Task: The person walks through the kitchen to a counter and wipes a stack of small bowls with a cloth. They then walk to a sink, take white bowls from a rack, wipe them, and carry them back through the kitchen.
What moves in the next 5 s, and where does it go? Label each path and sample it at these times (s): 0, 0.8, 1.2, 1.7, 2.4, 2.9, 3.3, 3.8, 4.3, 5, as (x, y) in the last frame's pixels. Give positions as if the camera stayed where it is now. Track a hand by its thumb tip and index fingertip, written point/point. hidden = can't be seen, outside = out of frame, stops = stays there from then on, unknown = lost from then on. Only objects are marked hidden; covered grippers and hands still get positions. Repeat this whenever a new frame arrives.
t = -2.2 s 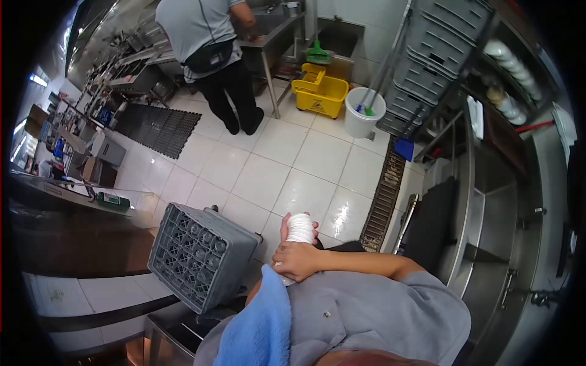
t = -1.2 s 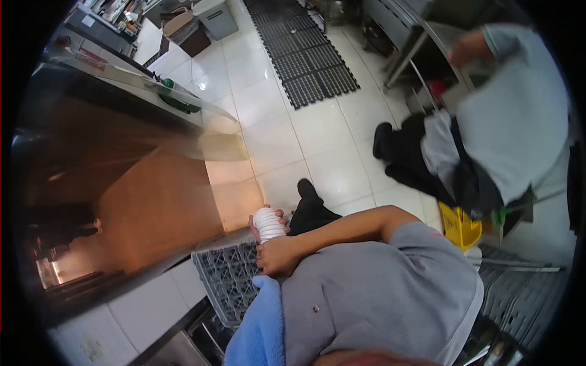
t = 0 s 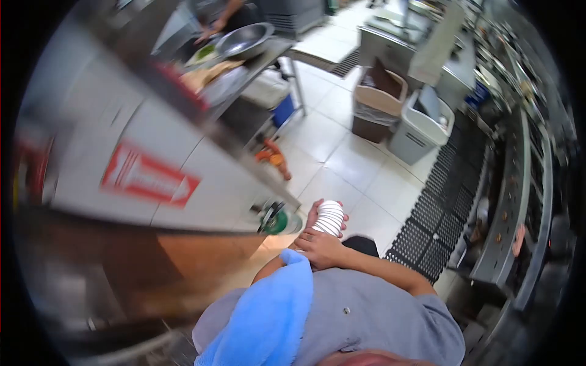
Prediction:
tall stack of small white bowls: (328, 221) (314, 49) (318, 13) outside outside outside outside outside outside outside
left hand: (322, 199)/(341, 203) (305, 47)/(318, 45) (313, 14)/(322, 14) outside outside outside outside outside outside unknown
right hand: (305, 260)/(298, 251) (307, 59)/(301, 55) (306, 16)/(301, 13) outside outside outside outside outside stops

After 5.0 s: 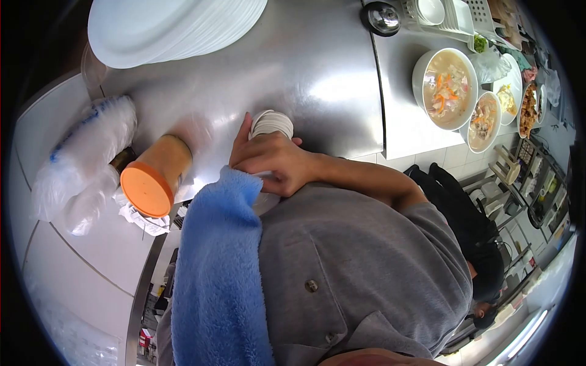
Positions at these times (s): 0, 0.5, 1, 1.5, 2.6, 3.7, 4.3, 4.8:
tall stack of small white bowls: (271, 133) (282, 126) (284, 125) (272, 124) (255, 173) (251, 162) (255, 162) (261, 153)
right hand: (256, 185)/(239, 177) (271, 181)/(255, 173) (272, 178)/(254, 171) (260, 178)/(243, 169) (252, 184)/(241, 182) (244, 199)/(233, 195) (237, 184)/(232, 176) (276, 50)/(277, 43)

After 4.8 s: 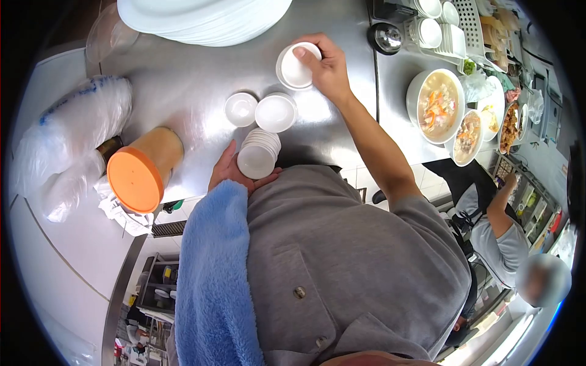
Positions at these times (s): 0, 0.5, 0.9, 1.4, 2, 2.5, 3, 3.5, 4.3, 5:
blue cloth: (215, 274) (215, 274) (215, 274) (215, 274) (215, 274) (208, 291) (220, 298) (277, 182) (312, 162) (343, 153)
left hand: (230, 141)/(257, 145) (233, 141)/(255, 140) (240, 141)/(247, 136) (244, 142)/(243, 129) (207, 169)/(227, 158) (195, 272)/(195, 269) (209, 315)/(204, 304) (224, 174)/(230, 166) (250, 149)/(242, 150) (353, 92)/(345, 90)
right hand: (294, 51)/(295, 45) (321, 57)/(327, 43) (284, 157)/(272, 135) (285, 137)/(279, 135) (291, 158)/(292, 137) (256, 263)/(231, 262) (248, 240)/(233, 237) (287, 184)/(292, 155) (326, 145)/(351, 100) (384, 119)/(371, 131)

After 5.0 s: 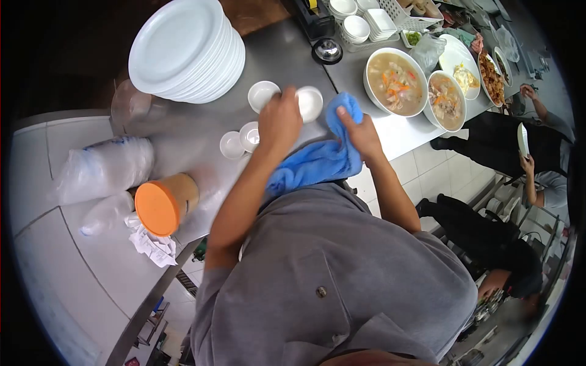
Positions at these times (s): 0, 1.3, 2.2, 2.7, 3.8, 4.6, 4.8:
blue cloth: (322, 156) (301, 123) (330, 140) (309, 129) (316, 139) (311, 131) (313, 132)
small white bowl: (308, 103) (294, 82) hidden hidden hidden hidden hidden
small white bowl: hidden (262, 103) (304, 82) (300, 80) (300, 80) hidden hidden
small white bowl: hidden hidden hidden hidden (308, 97) (300, 82) (300, 82)
left hand: (298, 97)/(293, 99) (251, 99)/(246, 102) (295, 68)/(287, 65) (241, 95)/(247, 105) (298, 93)/(292, 92) (248, 103)/(247, 103) (250, 104)/(247, 105)
right hand: (336, 109)/(338, 127) (306, 75)/(311, 70) (356, 87)/(346, 93) (257, 124)/(253, 110) (324, 86)/(320, 95) (252, 126)/(254, 112) (253, 120)/(263, 109)

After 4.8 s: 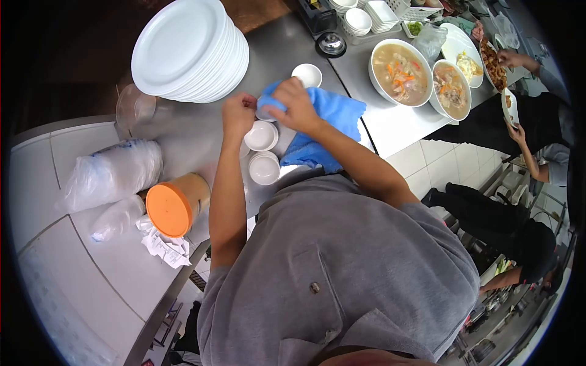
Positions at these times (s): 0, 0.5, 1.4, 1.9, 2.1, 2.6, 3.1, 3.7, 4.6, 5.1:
blue cloth: (322, 125) (323, 129) (322, 125) (321, 136) (332, 137) (331, 146) (339, 143) (328, 138) (343, 128) (322, 139)
small white bowl: (266, 112) (279, 97) (308, 75) (308, 75) (308, 75) (308, 75) hidden hidden hidden hidden
small white bowl: hidden hidden hidden (271, 106) (264, 106) (304, 95) (314, 76) (314, 76) hidden hidden
small white bowl: hidden hidden hidden hidden hidden hidden (288, 105) (277, 101) (323, 74) (323, 74)
left hand: (257, 101)/(254, 102) (268, 95)/(261, 92) (251, 95)/(252, 99) (261, 106)/(252, 108) (250, 99)/(247, 99) (298, 88)/(292, 89) (242, 89)/(239, 94) (251, 103)/(252, 99) (285, 67)/(279, 66) (248, 104)/(247, 103)
right hand: (262, 117)/(272, 105) (324, 76)/(318, 74) (266, 125)/(262, 107) (301, 88)/(308, 82) (328, 90)/(333, 88) (341, 90)/(329, 99) (314, 95)/(315, 83) (277, 117)/(271, 106) (352, 79)/(345, 81) (270, 119)/(266, 115)

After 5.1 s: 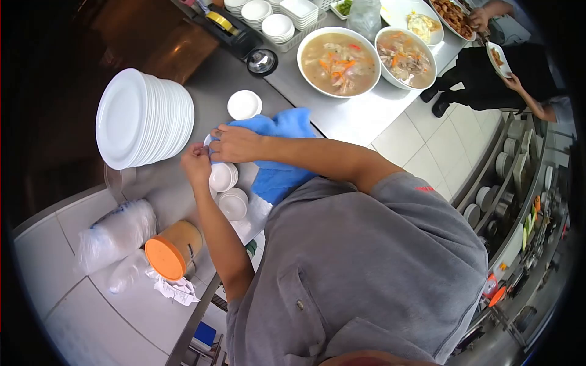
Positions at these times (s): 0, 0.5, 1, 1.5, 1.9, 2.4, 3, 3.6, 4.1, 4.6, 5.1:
blue cloth: (279, 160) (278, 158) (284, 147) (281, 146) (283, 146) (279, 155) (285, 147) (285, 152) (279, 156) (287, 158) (287, 158)
small white bowl: (212, 145) (208, 142) (244, 103) (243, 104) (243, 104) hidden hidden hidden hidden hidden hidden
small white bowl: hidden hidden hidden hidden (216, 138) (233, 127) (241, 105) (241, 105) hidden hidden hidden
small white bowl: hidden hidden hidden hidden hidden hidden (218, 142) (216, 138) (230, 117) (241, 103) (229, 26)
left hand: (205, 147)/(203, 147) (197, 146)/(193, 145) (232, 103)/(227, 104) (206, 147)/(209, 144) (208, 141)/(206, 142) (222, 129)/(217, 131) (205, 124)/(198, 124) (212, 139)/(213, 137) (225, 114)/(222, 109) (227, 101)/(229, 98) (221, 26)/(225, 24)
right hand: (223, 158)/(220, 155) (238, 129)/(243, 107) (266, 87)/(272, 91) (225, 153)/(206, 145) (220, 154)/(215, 150) (237, 114)/(239, 104) (263, 98)/(274, 98) (221, 154)/(218, 149) (239, 103)/(239, 103) (254, 111)/(250, 78) (233, 49)/(236, 10)

